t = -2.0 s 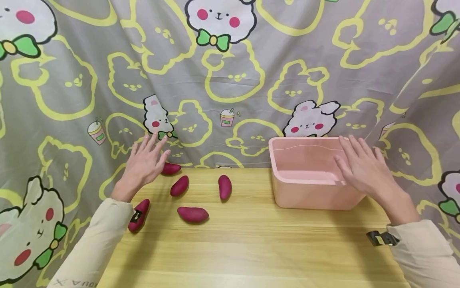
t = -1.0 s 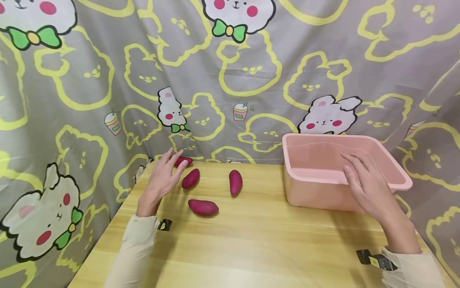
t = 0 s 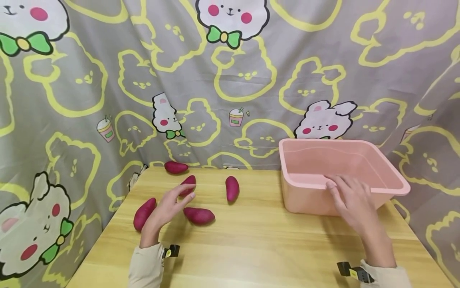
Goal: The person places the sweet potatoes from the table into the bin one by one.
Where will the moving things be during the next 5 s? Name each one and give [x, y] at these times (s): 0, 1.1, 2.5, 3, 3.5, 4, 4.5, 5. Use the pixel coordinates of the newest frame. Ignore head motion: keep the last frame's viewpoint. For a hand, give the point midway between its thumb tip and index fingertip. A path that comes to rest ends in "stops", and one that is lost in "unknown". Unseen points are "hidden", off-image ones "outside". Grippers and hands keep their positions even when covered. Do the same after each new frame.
purple sweet potato: [199, 216] [199, 216] [202, 214] [203, 211] [203, 205] [202, 199] [199, 194] [199, 190]
left hand: [195, 191] [203, 210] [205, 218] [206, 213] [207, 205] [206, 199] [203, 193] [203, 189]
right hand: [329, 181] [323, 192] stops

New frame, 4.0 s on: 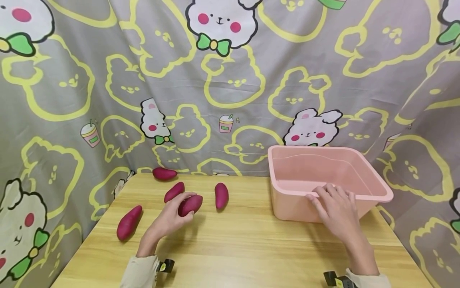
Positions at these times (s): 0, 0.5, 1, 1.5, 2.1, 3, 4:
purple sweet potato: [190, 206] [187, 201] [187, 197] [187, 193] [191, 188] [198, 184] [207, 179]
left hand: [194, 205] [191, 199] [191, 196] [191, 191] [195, 186] [203, 182] [213, 176]

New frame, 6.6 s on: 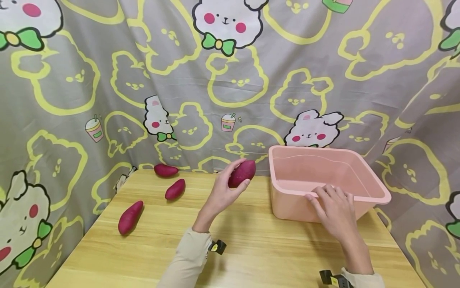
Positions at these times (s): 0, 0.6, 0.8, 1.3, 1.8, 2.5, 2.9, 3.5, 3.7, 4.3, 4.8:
purple sweet potato: [242, 174] [250, 176] [252, 176] [258, 175] [265, 172] [276, 171] [280, 172] [287, 174] [289, 177] [292, 181] [286, 187]
left hand: [249, 171] [256, 176] [258, 176] [263, 174] [270, 172] [278, 172] [280, 171] [286, 175] [288, 177] [293, 179] [294, 181]

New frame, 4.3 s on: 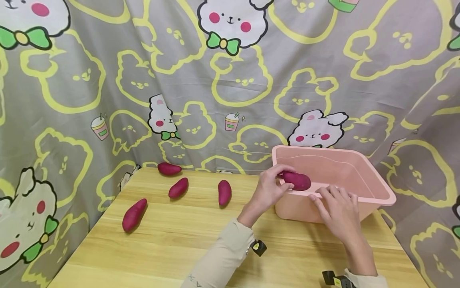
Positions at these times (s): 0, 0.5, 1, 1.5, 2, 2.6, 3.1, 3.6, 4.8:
left hand: [296, 179] [298, 181] [293, 183] [277, 186] [263, 186] [251, 183] [245, 183] [240, 186] [230, 189]

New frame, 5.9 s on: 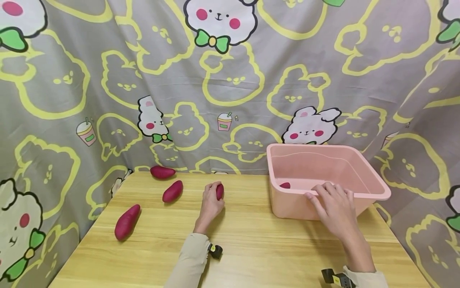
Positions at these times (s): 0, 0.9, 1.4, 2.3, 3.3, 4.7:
purple sweet potato: [218, 194] [217, 194] [218, 190] [217, 182] [215, 178] [219, 177]
left hand: [221, 193] [219, 191] [220, 189] [219, 181] [218, 175] [223, 174]

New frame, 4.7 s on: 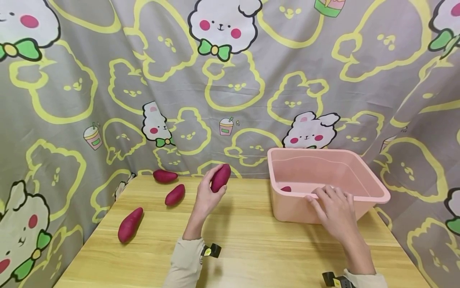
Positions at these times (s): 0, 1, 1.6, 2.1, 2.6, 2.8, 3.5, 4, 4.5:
purple sweet potato: [221, 178] [224, 178] [228, 177] [232, 178] [236, 177] [238, 177] [249, 175] [254, 175] [260, 174]
left hand: [224, 176] [227, 177] [233, 176] [237, 177] [241, 176] [244, 176] [255, 175] [260, 174] [266, 173]

